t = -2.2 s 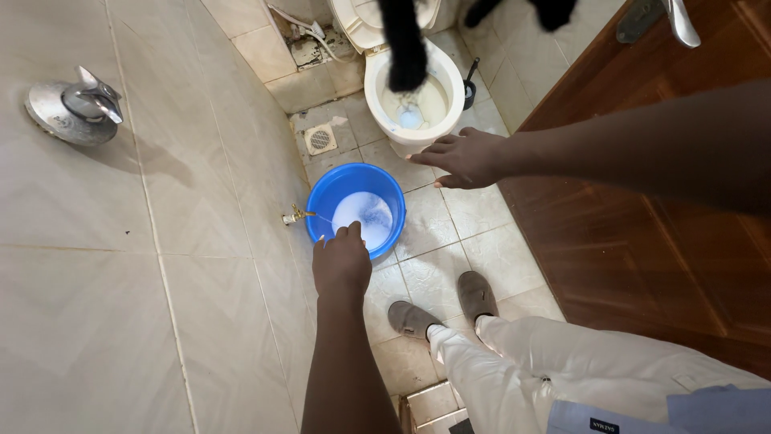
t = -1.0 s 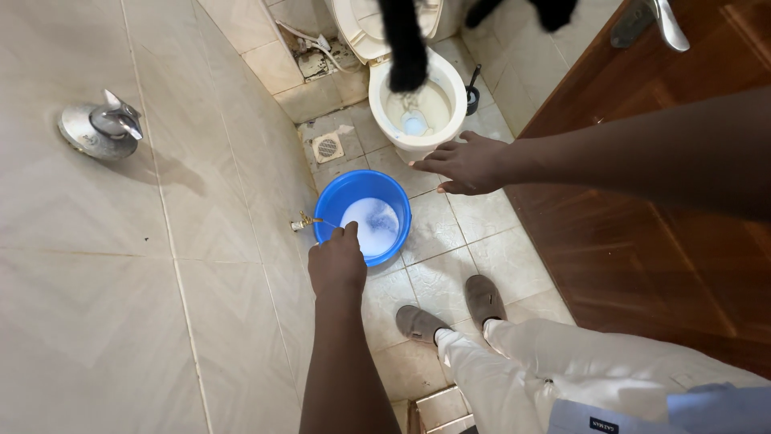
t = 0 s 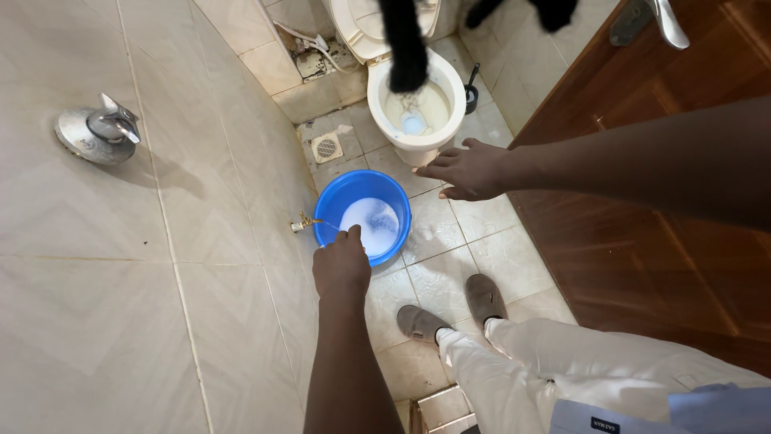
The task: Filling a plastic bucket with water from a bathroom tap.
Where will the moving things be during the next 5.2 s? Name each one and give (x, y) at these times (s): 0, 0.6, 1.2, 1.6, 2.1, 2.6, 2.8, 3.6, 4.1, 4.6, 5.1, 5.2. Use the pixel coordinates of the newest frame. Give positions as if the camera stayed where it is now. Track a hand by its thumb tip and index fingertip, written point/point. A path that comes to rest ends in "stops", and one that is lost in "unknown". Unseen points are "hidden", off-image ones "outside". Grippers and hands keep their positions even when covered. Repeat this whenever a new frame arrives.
right hand: (441, 196)/(416, 171) (443, 204)/(420, 179) (442, 201)/(419, 175) (437, 201)/(413, 174) (436, 194)/(411, 167) (436, 189)/(411, 162) (435, 188)/(411, 161) (432, 181)/(408, 155) (435, 192)/(412, 165) (436, 192)/(414, 167) stops

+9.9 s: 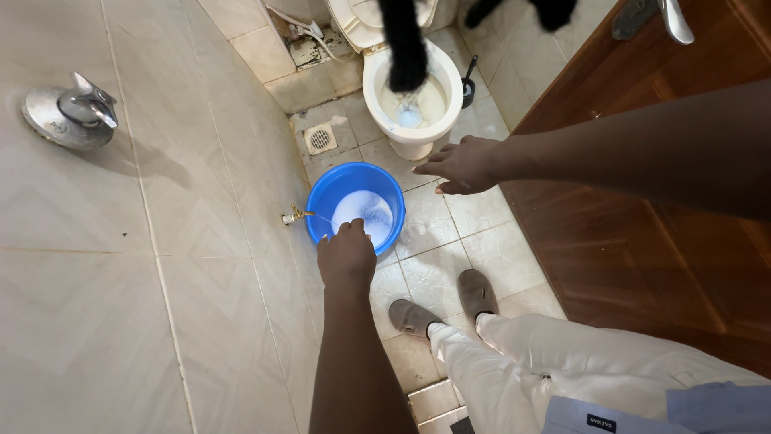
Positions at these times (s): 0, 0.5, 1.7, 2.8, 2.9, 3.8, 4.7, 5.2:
right hand: (438, 193)/(417, 169) (440, 191)/(420, 168) (445, 197)/(426, 175) (449, 176)/(428, 152) (450, 175)/(430, 152) (450, 180)/(429, 155) (446, 179)/(422, 157) (446, 183)/(423, 159)

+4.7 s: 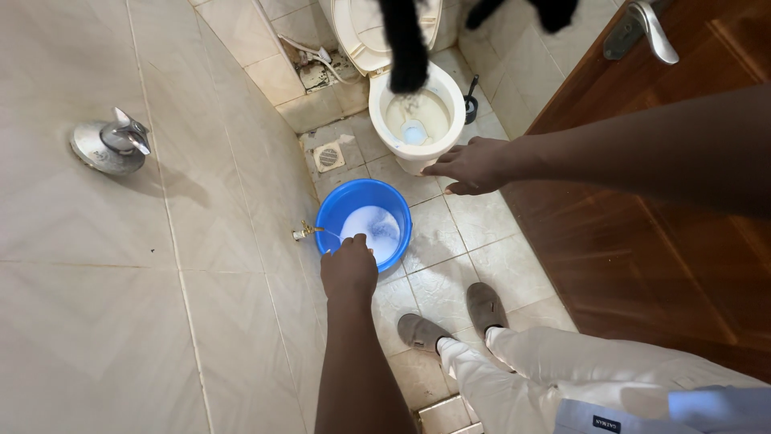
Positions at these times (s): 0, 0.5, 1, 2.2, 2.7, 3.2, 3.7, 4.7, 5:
left hand: (368, 250)/(362, 246) (368, 253)/(361, 247) (369, 253)/(362, 245) (368, 259)/(364, 250) (371, 256)/(365, 249) (375, 249)/(369, 242) (383, 249)/(377, 241) stops
right hand: (447, 193)/(424, 172) (448, 196)/(425, 174) (450, 198)/(426, 176) (454, 210)/(426, 189) (457, 209)/(430, 187) (458, 199)/(430, 179) (462, 201)/(434, 181) stops

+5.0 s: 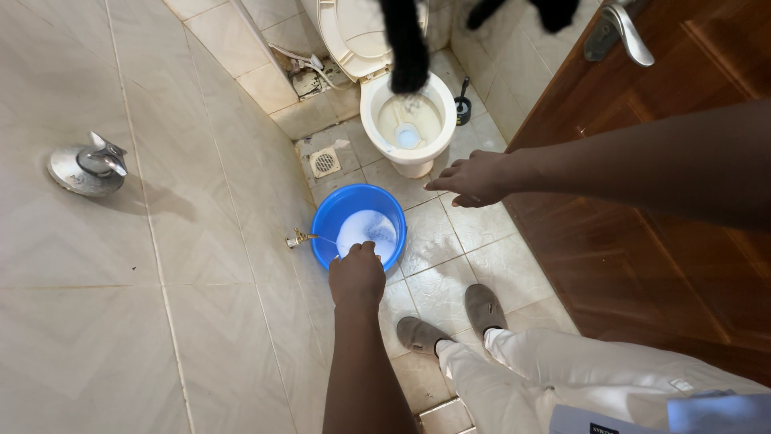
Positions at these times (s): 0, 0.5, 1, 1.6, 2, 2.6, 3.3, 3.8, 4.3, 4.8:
right hand: (454, 206)/(428, 186) (458, 206)/(429, 188) (460, 211)/(433, 192) (460, 217)/(433, 197) stops

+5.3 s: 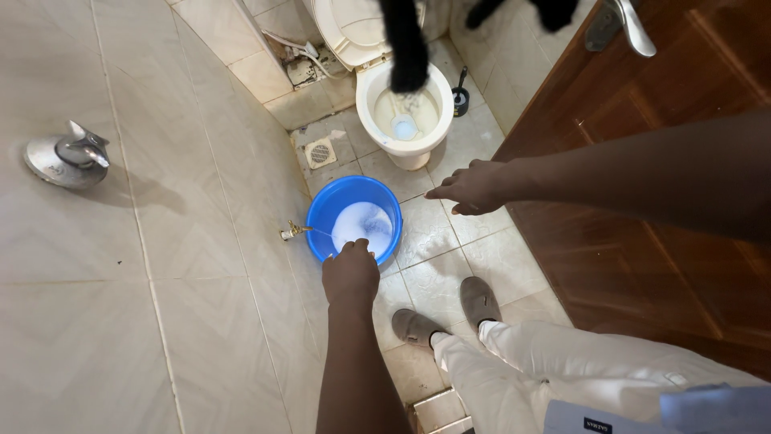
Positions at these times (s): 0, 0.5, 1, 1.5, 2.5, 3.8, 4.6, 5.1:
left hand: (369, 255)/(365, 244) (364, 256)/(360, 248) (361, 261)/(355, 253) (342, 251)/(330, 231) (326, 233)/(315, 218) (325, 242)/(316, 225) (329, 240)/(320, 224) (331, 251)/(322, 235)
right hand: (454, 214)/(428, 195) (450, 211)/(421, 195) (448, 212)/(419, 195) (415, 151)/(365, 124) (410, 136)/(358, 102) (417, 151)/(366, 123) (405, 168)/(360, 139) (411, 177)/(364, 145)

